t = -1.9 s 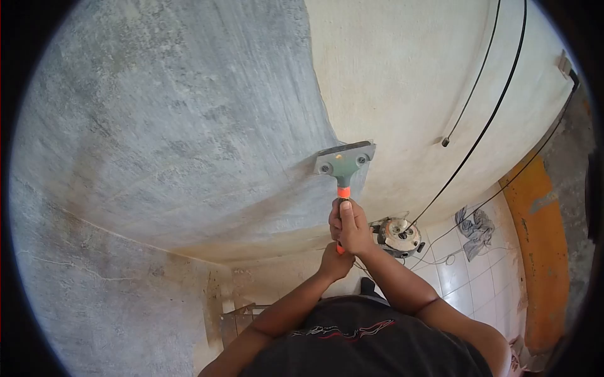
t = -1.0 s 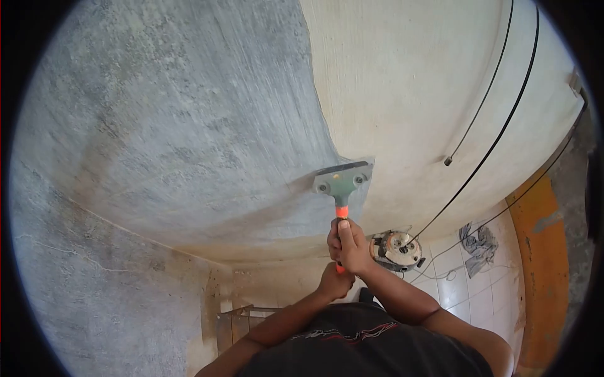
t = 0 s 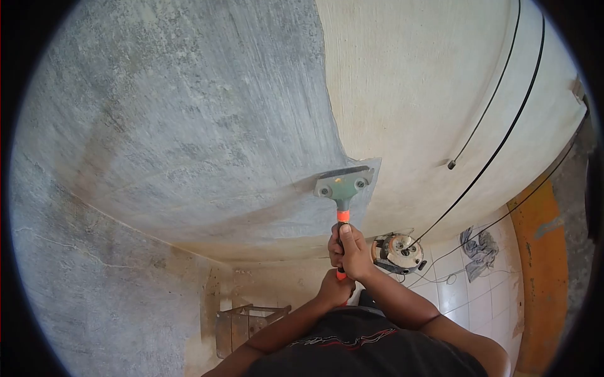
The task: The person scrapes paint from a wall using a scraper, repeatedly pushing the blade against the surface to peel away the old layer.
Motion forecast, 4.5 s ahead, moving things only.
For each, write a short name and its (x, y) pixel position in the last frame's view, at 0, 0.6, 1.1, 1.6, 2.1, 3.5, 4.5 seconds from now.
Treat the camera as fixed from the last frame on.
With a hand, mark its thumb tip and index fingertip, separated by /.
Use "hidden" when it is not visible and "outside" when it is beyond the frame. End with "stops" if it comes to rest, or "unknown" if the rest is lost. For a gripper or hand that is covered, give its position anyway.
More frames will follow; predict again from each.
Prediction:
green-headed scraper with orange and black handle: (343, 210) (343, 209) (342, 210) (341, 208) (338, 205) (332, 213) (328, 211)
right hand: (345, 224)/(335, 238) (345, 222)/(335, 236) (344, 224)/(334, 238) (342, 223)/(332, 237) (339, 222)/(329, 236) (333, 226)/(325, 241) (330, 228)/(322, 243)

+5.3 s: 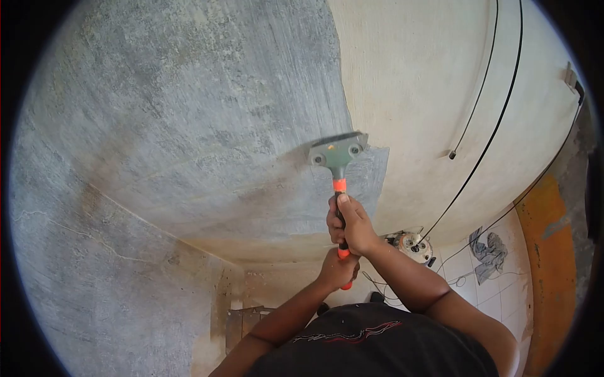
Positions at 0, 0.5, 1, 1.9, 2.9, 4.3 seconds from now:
green-headed scraper with orange and black handle: (339, 179) (346, 180) (354, 195) (364, 195) (360, 199) (358, 189)
left hand: (358, 252)/(355, 265) (362, 250)/(358, 262) (367, 264)/(363, 274) (376, 260)/(371, 274) (374, 264)/(370, 273) (372, 259)/(366, 270)
right hand: (343, 192)/(334, 209) (349, 194)/(340, 211) (356, 206)/(348, 221) (367, 208)/(358, 222) (364, 209)/(355, 224) (362, 202)/(353, 218)

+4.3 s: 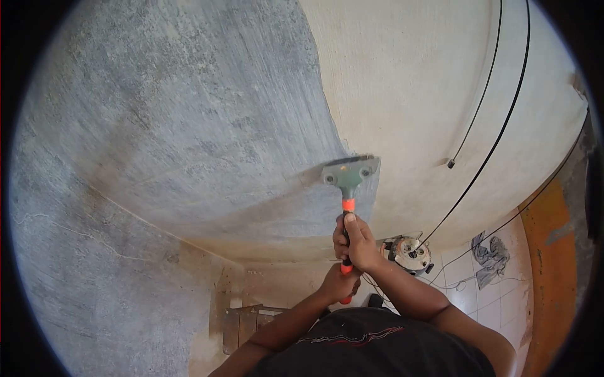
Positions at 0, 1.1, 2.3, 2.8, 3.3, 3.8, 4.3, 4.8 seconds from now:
green-headed scraper with orange and black handle: (348, 199) (347, 211) (345, 210) (346, 214) (345, 212) (344, 203) (346, 213) (354, 197)
right hand: (350, 214)/(341, 229) (348, 225)/(341, 239) (347, 225)/(340, 239) (347, 228)/(341, 242) (346, 225)/(340, 239) (344, 217)/(337, 233) (346, 227)/(340, 241) (356, 210)/(346, 224)

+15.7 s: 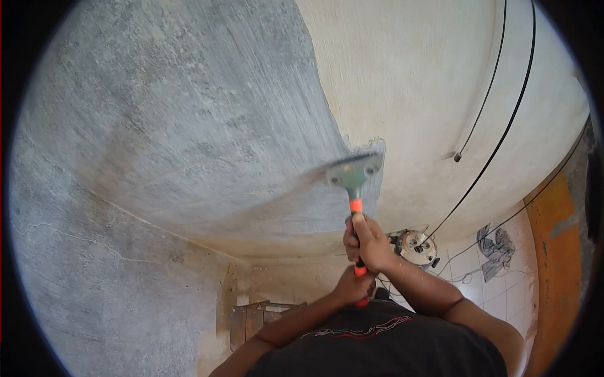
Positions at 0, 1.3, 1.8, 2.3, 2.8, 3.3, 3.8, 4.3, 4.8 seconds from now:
green-headed scraper with orange and black handle: (355, 199) (357, 182) (362, 197) (360, 197) (356, 190) (360, 203) (353, 181) (358, 199) (354, 186)
left hand: (378, 267)/(372, 281) (374, 258)/(368, 267) (381, 270)/(379, 274) (382, 264)/(375, 276) (383, 259)/(375, 273) (383, 263)/(377, 276) (382, 250)/(378, 264) (385, 263)/(378, 278) (385, 251)/(379, 268)
right hand: (356, 212)/(350, 228) (358, 198)/(348, 215) (357, 216)/(353, 208) (360, 204)/(351, 215) (356, 199)/(353, 214) (358, 207)/(354, 219) (352, 192)/(349, 207) (357, 208)/(355, 222) (354, 197)/(351, 210)

